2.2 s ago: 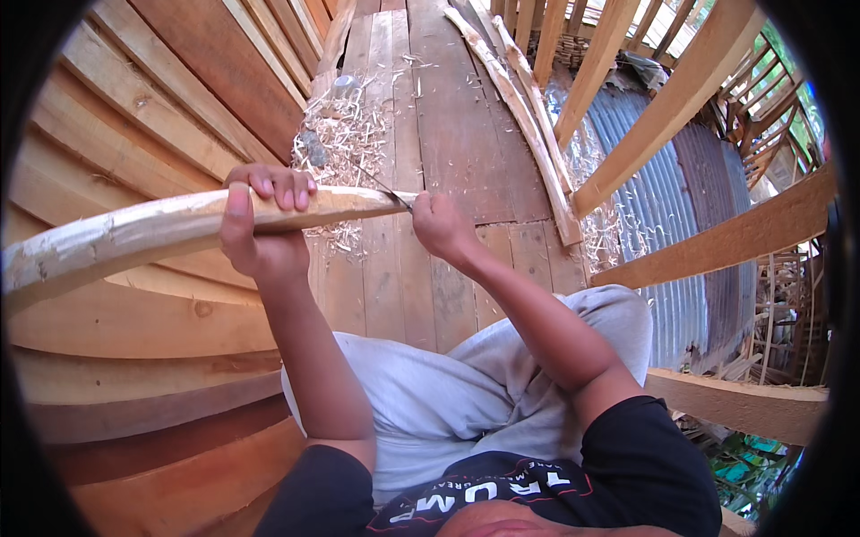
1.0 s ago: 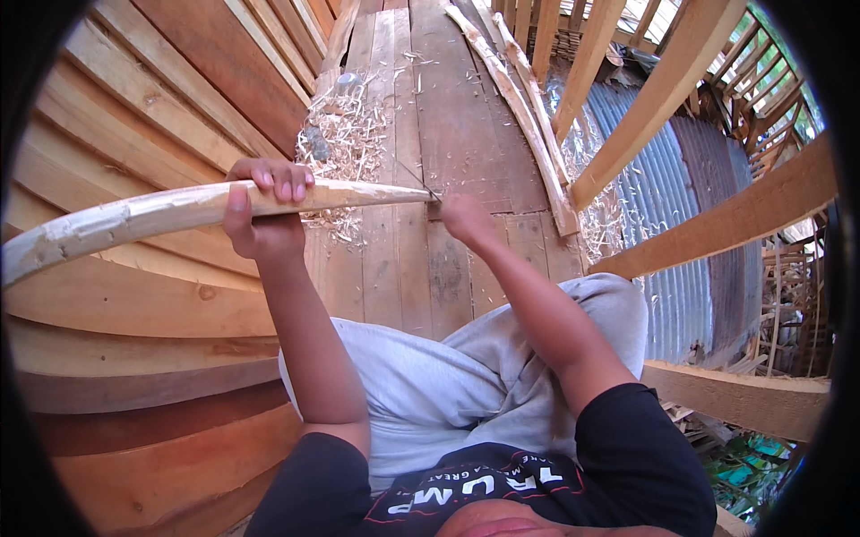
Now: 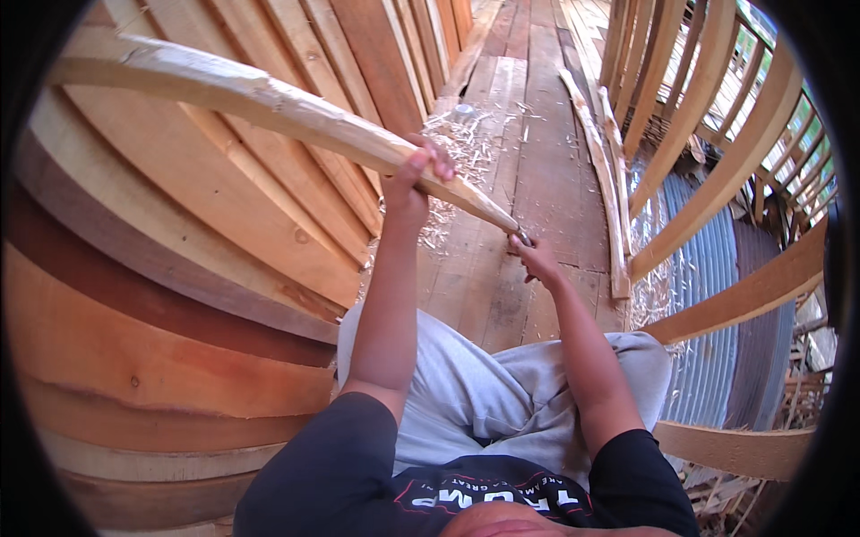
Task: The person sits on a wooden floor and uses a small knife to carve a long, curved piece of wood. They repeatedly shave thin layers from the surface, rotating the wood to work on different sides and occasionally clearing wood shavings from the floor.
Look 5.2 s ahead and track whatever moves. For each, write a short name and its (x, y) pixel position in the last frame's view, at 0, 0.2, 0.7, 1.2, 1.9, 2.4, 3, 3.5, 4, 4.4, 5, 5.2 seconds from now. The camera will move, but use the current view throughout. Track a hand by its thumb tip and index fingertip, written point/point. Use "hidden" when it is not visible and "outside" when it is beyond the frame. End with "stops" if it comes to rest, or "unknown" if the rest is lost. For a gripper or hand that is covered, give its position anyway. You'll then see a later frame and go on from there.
long carved wooden stave: (336, 130) (332, 130) (339, 126) (336, 126) (337, 129) (363, 143) (373, 152) (384, 155) (389, 151) (379, 152) stops
small knife: (523, 236) (538, 233) (553, 231) (554, 230) (553, 228) (535, 225) (519, 236) (509, 219) (530, 240) (492, 216) (525, 234) (527, 234)
left hand: (421, 155)/(431, 155) (417, 157)/(429, 158) (425, 155)/(432, 155) (425, 156)/(432, 154) (424, 158)/(430, 154) (418, 159)/(428, 157) (405, 164)/(422, 157) (396, 165)/(419, 157) (400, 152)/(418, 155) (393, 144)/(409, 150) stops
right hand: (515, 240)/(515, 248) (528, 245)/(523, 237) (537, 249)/(537, 237) (542, 251)/(539, 234) (536, 243)/(537, 234) (523, 243)/(522, 248) (529, 236)/(523, 258) (522, 228)/(514, 252) (536, 251)/(535, 264) (511, 225)/(504, 244) (535, 249)/(533, 266) (534, 247)/(532, 265)

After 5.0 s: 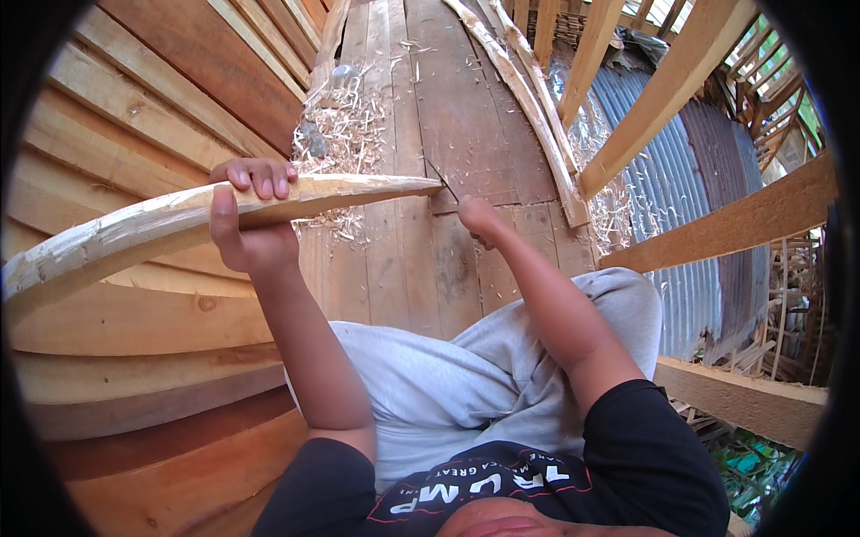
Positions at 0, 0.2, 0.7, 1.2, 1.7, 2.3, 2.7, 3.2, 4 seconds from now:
long carved wooden stave: (204, 215) (206, 212) (195, 232) (203, 233) (202, 232) (204, 233) (212, 228) (207, 140) (184, 90)
small knife: (447, 187) (449, 186) (449, 200) (447, 193) (447, 192) (446, 192) (453, 192) (401, 347) outside
left hand: (218, 199)/(242, 186) (218, 195)/(241, 180) (219, 256)/(249, 220) (220, 258)/(254, 216) (219, 257)/(255, 213) (220, 259)/(252, 214) (227, 252)/(261, 210) (282, 146)/(286, 138) (293, 117)/(309, 124)
right hand: (464, 199)/(468, 219) (461, 198)/(466, 219) (462, 200)/(464, 208) (464, 212)/(469, 225) (461, 207)/(469, 223) (460, 202)/(469, 224) (470, 203)/(469, 212) (468, 140)/(459, 159) outside

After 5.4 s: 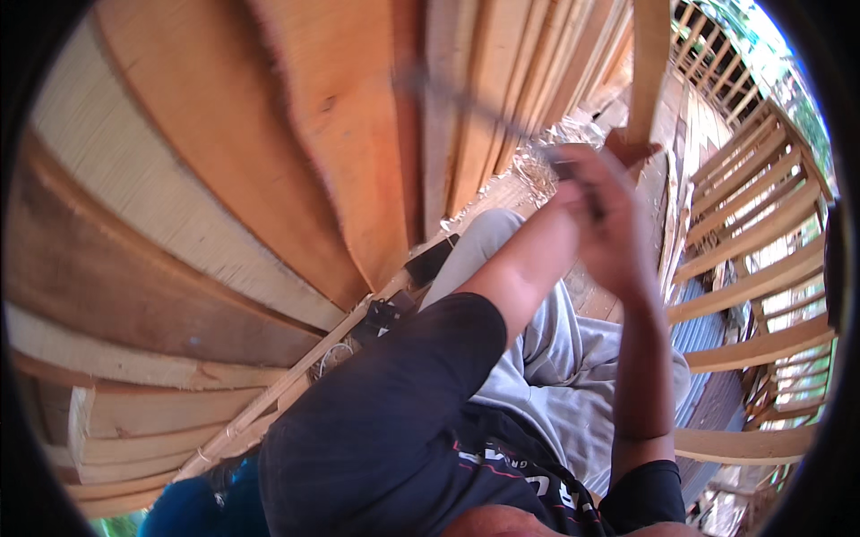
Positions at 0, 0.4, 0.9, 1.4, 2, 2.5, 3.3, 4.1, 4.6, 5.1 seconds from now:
long carved wooden stave: (649, 74) (630, 119) (633, 123) (640, 133) (637, 130) (636, 131) (644, 119) (650, 99) (626, 122) (635, 133)
small knife: (517, 132) (633, 239) (617, 220) (619, 249) (624, 229) (622, 225) (614, 253) (622, 255) (609, 266) (625, 227)
left hand: (658, 152)/(646, 149) (653, 150)/(650, 144) (653, 139)/(646, 148) (646, 143)/(649, 159) (649, 141)/(649, 150) (648, 140)/(646, 150) (661, 146)/(633, 126) (669, 144)/(642, 123) (653, 163)/(648, 161) (642, 146)/(646, 156)
right hand: (562, 184)/(555, 151) (642, 232)/(630, 239) (625, 231)/(614, 245) (623, 258)/(615, 274) (622, 245)/(622, 259) (622, 237)/(613, 250) (622, 235)/(619, 238) (630, 226)/(622, 237) (618, 257)/(615, 274) (628, 241)/(620, 248)

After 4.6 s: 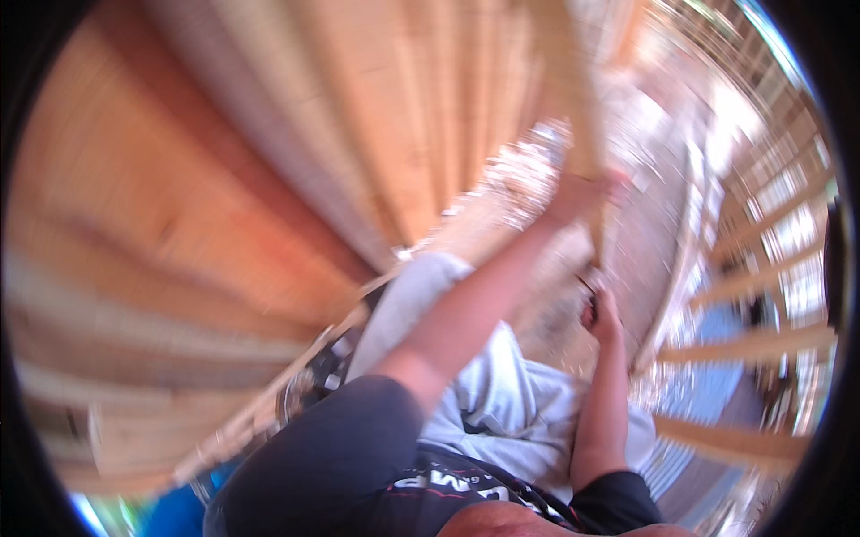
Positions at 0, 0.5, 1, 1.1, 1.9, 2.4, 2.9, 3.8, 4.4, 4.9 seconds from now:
long carved wooden stave: (580, 121) (566, 148) (577, 152) (575, 152) (580, 159) (573, 153) (575, 155) (561, 155) (593, 114) (603, 98)
small knife: (589, 290) (600, 250) (603, 242) (602, 243) (590, 281) (590, 240) (592, 274) (590, 275) (584, 277) (589, 282)
left hand: (621, 177)/(617, 172) (580, 168)/(596, 177) (575, 170)/(595, 173) (576, 169)/(595, 172) (584, 171)/(598, 168) (575, 158)/(590, 161) (570, 161)/(591, 167) (574, 202)/(602, 192) (610, 187)/(603, 167) (615, 179)/(608, 180)
right hand: (600, 278)/(594, 300) (602, 269)/(593, 277) (596, 259)/(592, 272) (597, 258)/(591, 273) (594, 286)/(579, 299) (599, 267)/(580, 282) (596, 285)/(579, 298) (598, 286)/(583, 299) (589, 263)/(589, 267) (601, 281)/(590, 289)

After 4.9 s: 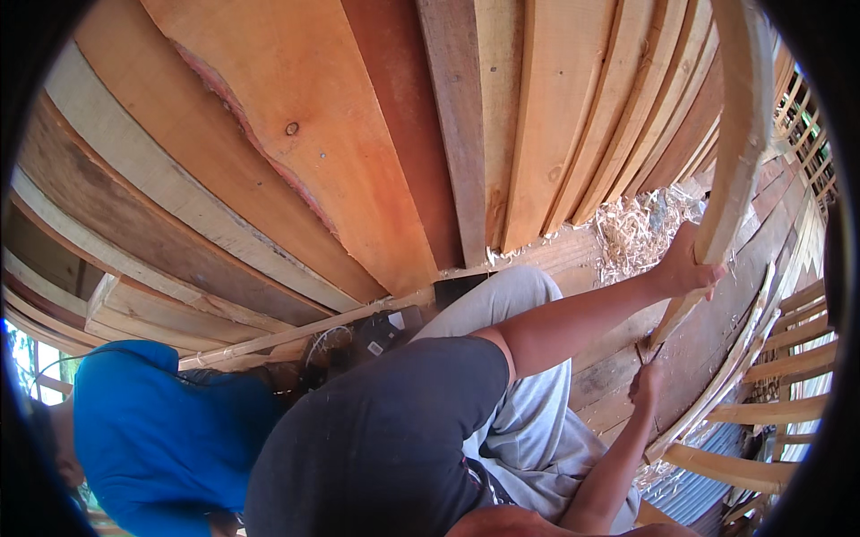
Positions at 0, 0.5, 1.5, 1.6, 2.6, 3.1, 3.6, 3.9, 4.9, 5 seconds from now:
long carved wooden stave: (732, 195) (710, 230) (688, 209) (690, 210) (684, 186) (683, 189) (684, 190) (681, 181) (708, 193) (692, 195)
small knife: (641, 356) (639, 359) (654, 302) (653, 307) (660, 293) (665, 300) (661, 299) (675, 306) (665, 308) (664, 308)
left hand: (717, 268)/(711, 267) (705, 267)/(699, 254) (704, 230)/(692, 239) (703, 229)/(693, 239) (709, 212)/(695, 227) (706, 214)/(695, 229) (703, 210)/(694, 221) (702, 208)/(692, 217) (722, 234)/(710, 217) (703, 218)/(700, 215)
right hand: (651, 360)/(639, 363) (647, 358)/(635, 364) (658, 330)/(639, 333) (656, 338)/(639, 340) (660, 317)/(641, 319) (656, 326)/(640, 337) (658, 326)/(641, 323) (672, 328)/(644, 329) (665, 323)/(658, 332) (651, 338)/(647, 344)

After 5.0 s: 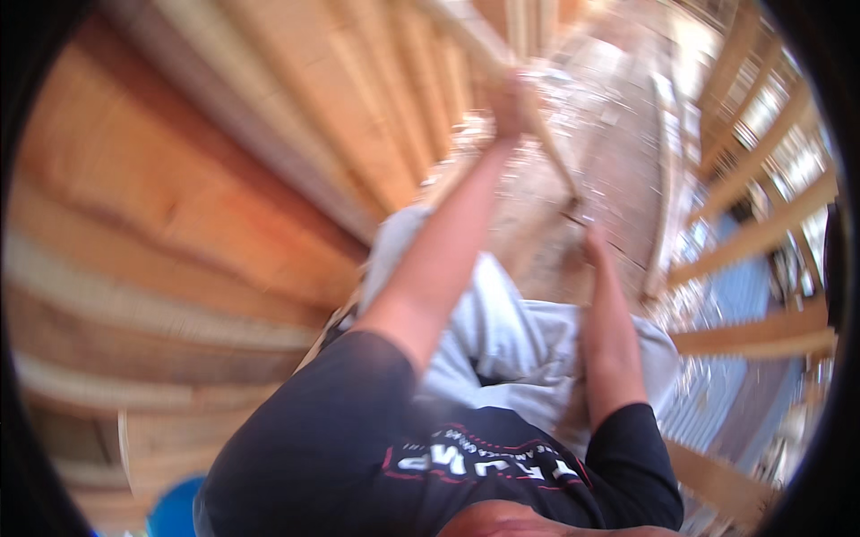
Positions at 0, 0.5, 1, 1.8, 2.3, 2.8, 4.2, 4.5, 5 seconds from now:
long carved wooden stave: (497, 60) (474, 64) (492, 73) (492, 72) (487, 75) (486, 73) (446, 38) (455, 39) (503, 97)
small knife: (563, 168) (559, 172) (582, 207) (572, 183) (568, 173) (582, 213) (564, 167) (562, 170) hidden
left hand: (517, 70)/(520, 71) (498, 68)/(511, 88) (511, 78)/(526, 92) (511, 64)/(517, 88) (510, 73)/(523, 90) (503, 72)/(521, 90) (489, 76)/(495, 45) (488, 70)/(494, 45) (493, 42)/(482, 30)
right hand: (580, 203)/(582, 212) (578, 190)/(565, 207) (591, 209)/(582, 223) (580, 189)/(571, 206) (581, 184)/(567, 204) (586, 220)/(579, 235) (577, 178)/(565, 193) (573, 181)/(565, 192) (543, 195)/(540, 202)

